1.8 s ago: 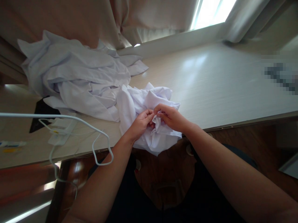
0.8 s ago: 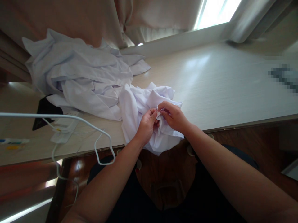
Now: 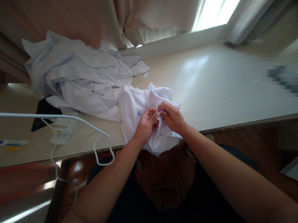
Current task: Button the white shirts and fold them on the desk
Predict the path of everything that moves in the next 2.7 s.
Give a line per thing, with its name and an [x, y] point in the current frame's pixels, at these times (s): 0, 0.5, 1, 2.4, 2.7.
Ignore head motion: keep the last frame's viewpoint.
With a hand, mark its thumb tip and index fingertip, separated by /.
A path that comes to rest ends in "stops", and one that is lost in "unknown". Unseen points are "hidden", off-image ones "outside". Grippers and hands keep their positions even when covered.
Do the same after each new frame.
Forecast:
left hand: [159, 113]/[156, 112] [156, 113]/[157, 111] [155, 113]/[156, 113] [151, 110]/[150, 113] [142, 107]/[143, 107]
right hand: [161, 113]/[159, 114] [159, 113]/[160, 111] [157, 114]/[160, 111] [160, 114]/[162, 114] [173, 97]/[174, 99]

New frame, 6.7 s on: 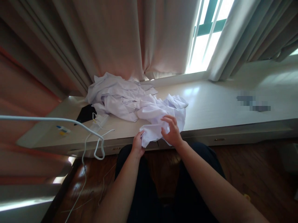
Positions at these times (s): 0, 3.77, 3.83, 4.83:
white button-up shirt: [162, 118] [161, 107] stops
left hand: [145, 131]/[147, 131] [156, 102]/[156, 98] [158, 102]/[158, 98] [153, 103]/[154, 107]
right hand: [163, 129]/[161, 121] [162, 101]/[162, 103] [161, 102]/[161, 104] [154, 107]/[154, 106]

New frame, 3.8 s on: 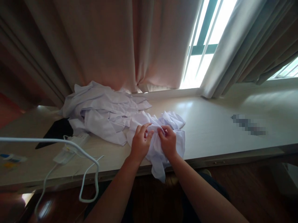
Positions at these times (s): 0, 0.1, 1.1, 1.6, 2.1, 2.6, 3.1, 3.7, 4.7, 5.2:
white button-up shirt: [158, 138] [158, 138] [155, 132] stops
left hand: [153, 132]/[153, 125] [154, 129]/[154, 123] [146, 126]/[148, 131] [147, 128]/[147, 131] [146, 127]/[148, 132] [148, 129]/[148, 133] [147, 130]/[148, 133] [146, 128]/[148, 128] stops
right hand: [159, 129]/[159, 130] [158, 129]/[158, 130] [149, 132]/[148, 131] [149, 133]/[148, 132] [149, 134]/[148, 132] [149, 132]/[148, 131] [149, 130]/[149, 131] stops

